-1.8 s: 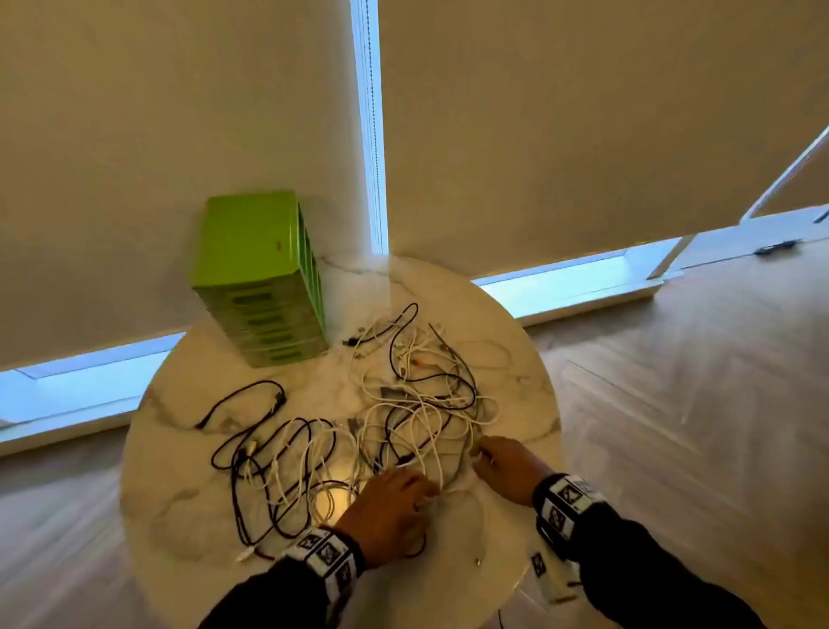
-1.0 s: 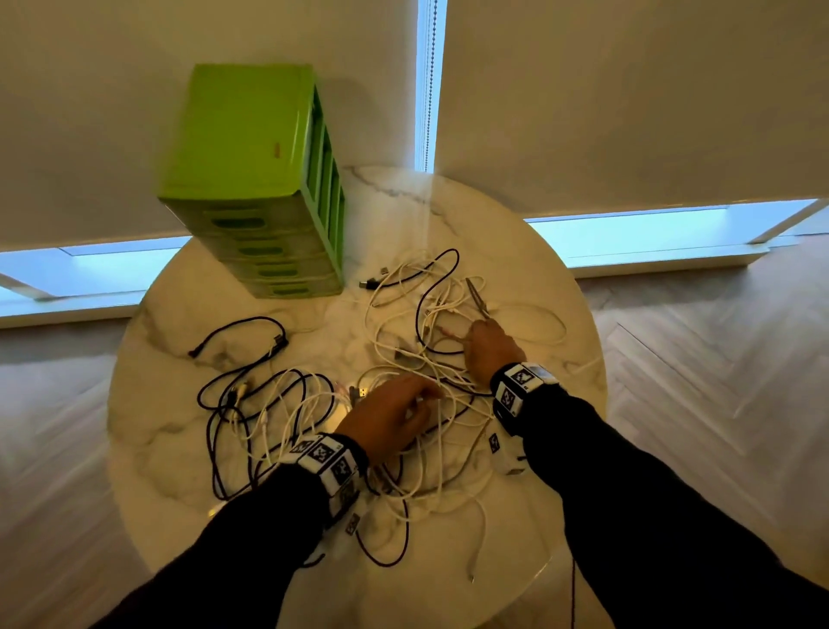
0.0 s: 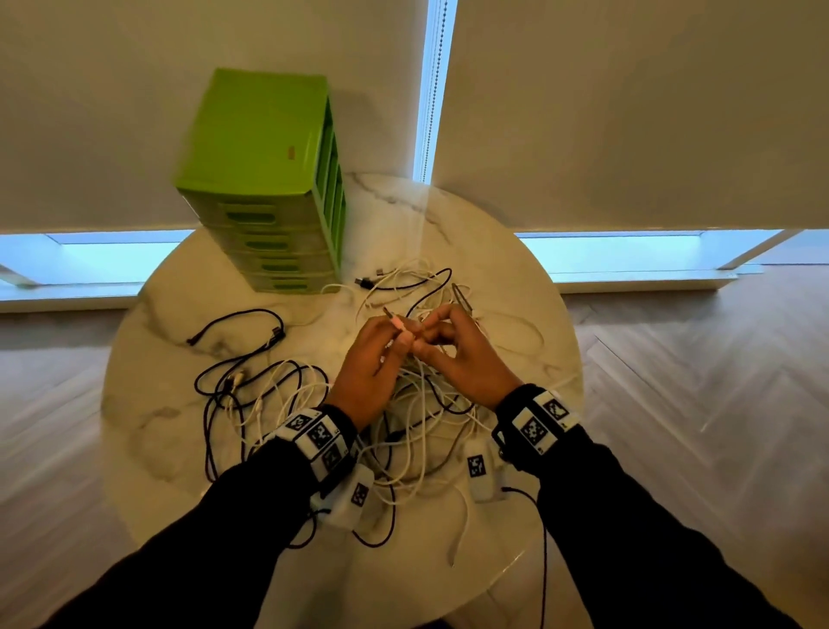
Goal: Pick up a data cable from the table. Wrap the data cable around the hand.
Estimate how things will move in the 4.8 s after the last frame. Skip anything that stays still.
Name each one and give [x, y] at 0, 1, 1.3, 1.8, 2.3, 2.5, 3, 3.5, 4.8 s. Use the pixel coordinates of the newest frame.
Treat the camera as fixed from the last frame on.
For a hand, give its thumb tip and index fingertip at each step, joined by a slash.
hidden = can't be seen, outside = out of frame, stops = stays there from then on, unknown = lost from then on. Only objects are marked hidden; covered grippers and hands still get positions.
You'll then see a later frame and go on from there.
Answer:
pale pink data cable: [407, 331] [356, 357] [301, 362] [338, 400] [343, 396] [325, 386] [386, 416] [585, 471] [386, 490]
left hand: [401, 331]/[414, 328] [341, 312]/[385, 332] [201, 263]/[225, 282] [340, 353]/[378, 387] [338, 337]/[351, 347] [241, 287]/[239, 301] [379, 326]/[384, 350] [454, 312]/[465, 348] [362, 315]/[392, 337]
right hand: [416, 344]/[426, 332] [374, 369]/[383, 391] [425, 406]/[441, 433] [369, 372]/[381, 392] [384, 395]/[392, 421] [418, 404]/[434, 431] [422, 454]/[408, 405] [621, 457]/[604, 463] [479, 516]/[485, 463]

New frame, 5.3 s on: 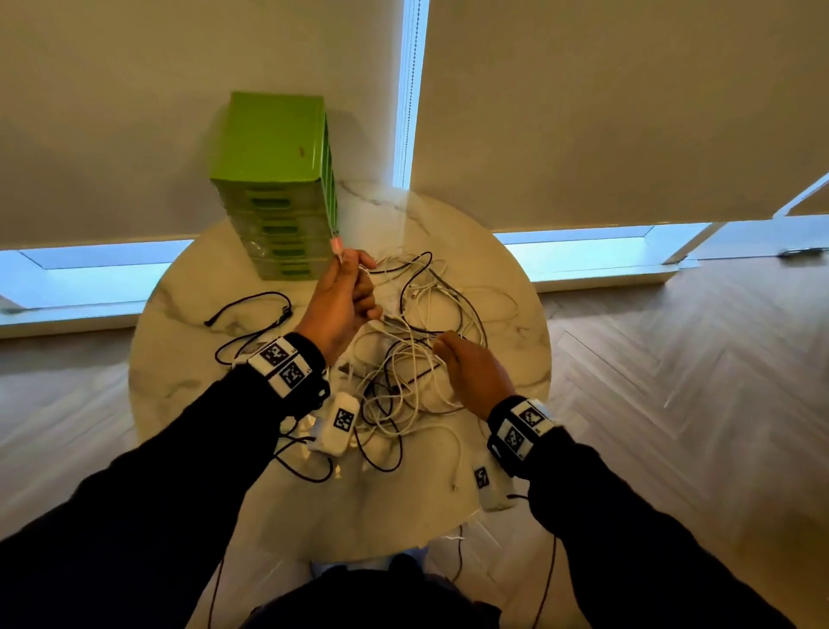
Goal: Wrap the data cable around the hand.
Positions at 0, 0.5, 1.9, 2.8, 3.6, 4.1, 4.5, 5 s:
pale pink data cable: [363, 335] [329, 383] [323, 424] [322, 397] [270, 348] [308, 316] [260, 327] [312, 318]
grey cable with angled plug: [477, 319] [477, 319] [377, 307] [350, 320] [334, 330] [346, 332] [327, 321] [346, 333]
left hand: [348, 251]/[372, 269] [304, 301]/[325, 322] [286, 328]/[303, 339] [323, 290]/[324, 300] [229, 232]/[245, 263] [319, 292]/[336, 309] [192, 218]/[214, 237] [332, 306]/[351, 328]
right hand: [436, 342]/[434, 352] [382, 384]/[371, 387] [361, 287]/[354, 286] [355, 332]/[356, 356] [393, 349]/[406, 371] [347, 341]/[359, 375] [406, 366]/[415, 388] [347, 339]/[353, 362]

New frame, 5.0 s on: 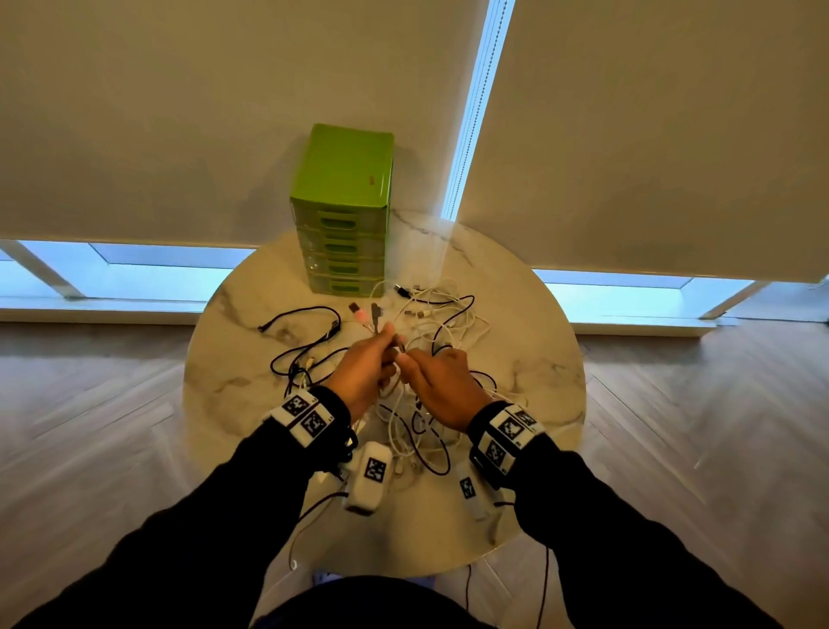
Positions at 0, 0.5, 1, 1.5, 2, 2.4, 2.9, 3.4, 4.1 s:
pale pink data cable: [370, 332] [287, 258] [383, 332] [372, 309] [411, 310] [487, 402] [548, 503] [563, 480] [537, 464]
grey cable with angled plug: [395, 350] [383, 322] [438, 330] [410, 353] [479, 307] [568, 385] [610, 433] [568, 413] [552, 400]
left hand: [390, 323]/[405, 346] [311, 249]/[326, 266] [406, 334]/[418, 332] [395, 315]/[402, 323] [436, 321]/[446, 332] [520, 329]/[527, 349] [597, 389]/[599, 420] [559, 352]/[568, 382] [523, 335]/[553, 362]
right hand: [401, 356]/[402, 378] [444, 380]/[449, 400] [415, 361]/[414, 376] [426, 389]/[423, 387] [433, 352]/[426, 336] [572, 450]/[565, 458] [627, 459]/[616, 459] [562, 454]/[549, 429] [554, 407]/[554, 414]

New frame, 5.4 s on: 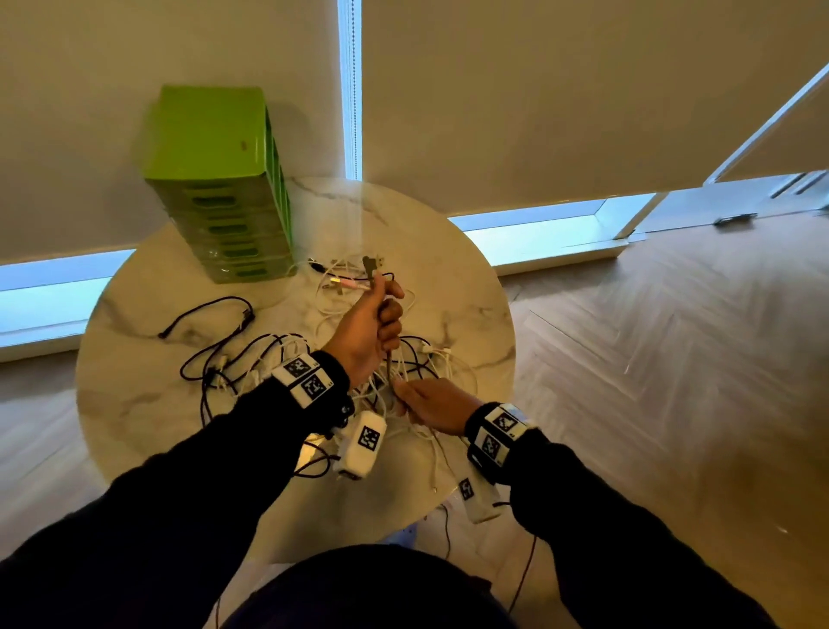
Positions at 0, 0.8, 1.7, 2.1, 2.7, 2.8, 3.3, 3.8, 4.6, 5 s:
pale pink data cable: [398, 370] [408, 392] [345, 357] [332, 408] [318, 369] [305, 376] [322, 397] [335, 399] [303, 403] [343, 404]
grey cable with angled plug: [391, 370] [407, 397] [338, 352] [331, 408] [319, 375] [307, 378] [320, 391] [332, 393] [298, 397] [340, 398]
white data cable: [443, 359] [443, 359] [363, 343] [354, 298] [313, 313] [305, 310] [328, 305] [332, 318] [323, 312] [379, 303]
left hand: [377, 275]/[399, 295] [389, 320]/[395, 328] [266, 265]/[299, 287] [302, 277]/[332, 309] [199, 236]/[228, 253] [182, 223]/[214, 244] [304, 273]/[326, 293] [308, 276]/[323, 297] [286, 267]/[307, 292] [356, 289]/[360, 302]
right hand: [393, 380]/[409, 413] [461, 264]/[461, 274] [407, 357]/[419, 386] [376, 290]/[379, 314] [376, 351]/[394, 375] [390, 351]/[405, 374] [327, 301]/[339, 332] [330, 321]/[341, 350] [338, 296]/[341, 320] [372, 318]/[366, 298]

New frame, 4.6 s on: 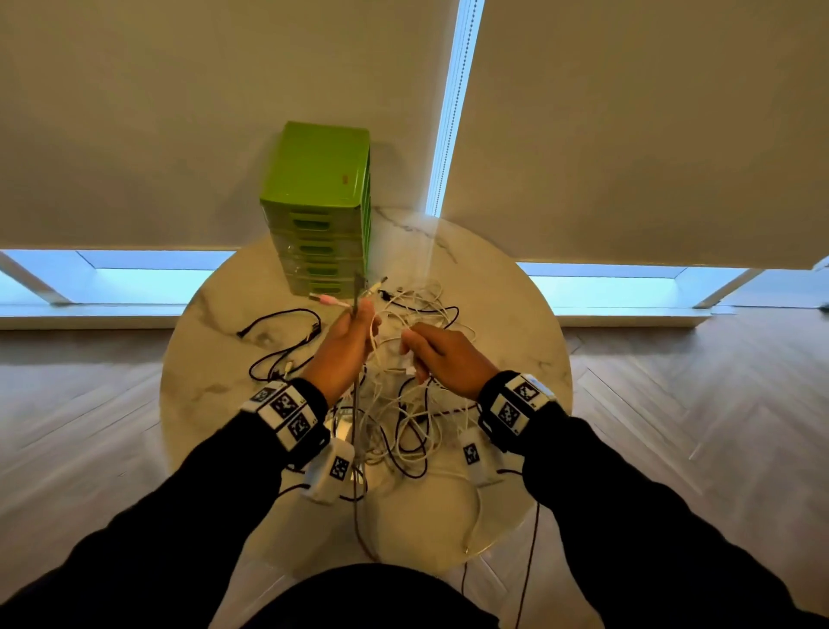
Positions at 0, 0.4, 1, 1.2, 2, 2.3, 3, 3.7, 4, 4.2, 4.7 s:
pale pink data cable: [359, 428] [395, 437] [492, 472] [517, 490] [526, 424] [521, 426] [492, 448] [579, 386] [595, 478] [515, 474] [537, 436]
grey cable with angled plug: [355, 421] [393, 430] [492, 472] [515, 498] [514, 474] [505, 470] [494, 460] [502, 470] [510, 482] [516, 491] [537, 436]
white data cable: [387, 340] [444, 343] [526, 469] [522, 442] [534, 418] [564, 411] [490, 442] [499, 426] [500, 449] [508, 464] [535, 434]
left hand: [367, 297]/[381, 322] [427, 327]/[427, 340] [504, 343]/[512, 360] [524, 363]/[531, 382] [493, 345]/[502, 364] [467, 329]/[476, 347] [466, 331]/[460, 350] [490, 340]/[511, 360] [502, 346]/[517, 370] [515, 356]/[529, 383] [500, 326]/[480, 340]
right hand: [408, 331]/[406, 353] [437, 358]/[434, 338] [551, 487]/[548, 442] [507, 484]/[510, 434] [563, 422]/[556, 431] [584, 422]/[575, 434] [491, 422]/[485, 408] [615, 391]/[600, 382] [661, 502]/[642, 494] [562, 543]/[569, 454] [529, 473]/[560, 494]

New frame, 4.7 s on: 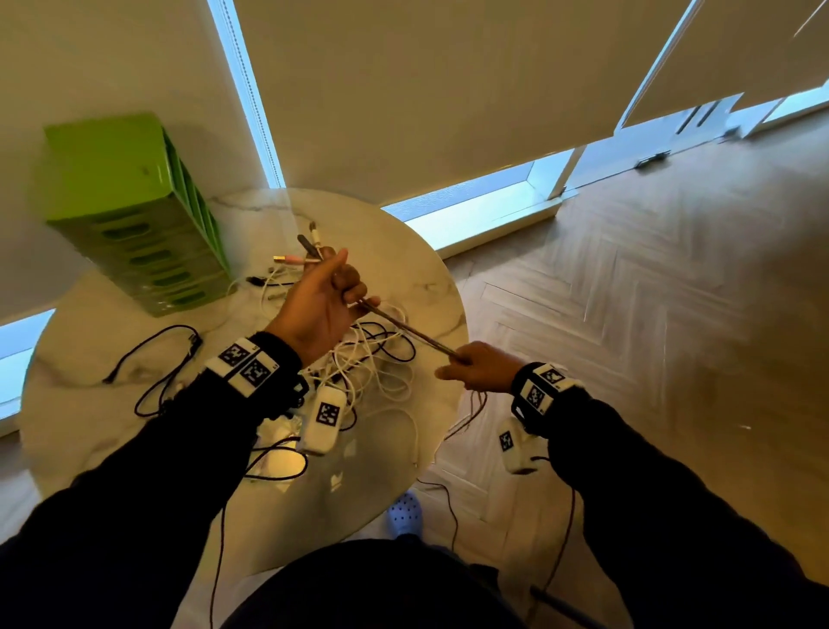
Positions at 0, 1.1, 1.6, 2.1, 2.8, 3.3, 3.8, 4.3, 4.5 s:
pale pink data cable: [421, 337] [332, 380] [334, 392] [347, 374] [320, 387] [270, 393] [277, 424] [281, 394] [252, 396]
grey cable with angled plug: [421, 337] [332, 380] [334, 392] [347, 374] [320, 387] [270, 393] [277, 424] [283, 399] [255, 401]
white data cable: [417, 336] [328, 375] [339, 394] [354, 376] [324, 388] [273, 391] [288, 431] [292, 401] [263, 404]
white data cable: hidden [349, 316] [352, 327] [317, 254] [291, 348] [268, 334] [249, 301] [284, 327] [269, 322]
left hand: [346, 254]/[333, 272] [291, 288]/[283, 308] [294, 311]/[292, 330] [279, 306]/[301, 299] [232, 312]/[263, 327] [114, 290]/[158, 308] [215, 301]/[252, 323] [197, 279]/[222, 301] [136, 272]/[167, 295]
right hand: [433, 374]/[462, 378] [356, 296]/[368, 309] [355, 312]/[366, 320] [321, 249]/[320, 258] [308, 349]/[318, 377] [314, 329]/[335, 351] [261, 290]/[280, 312] [297, 354]/[310, 352] [322, 342]/[339, 346]

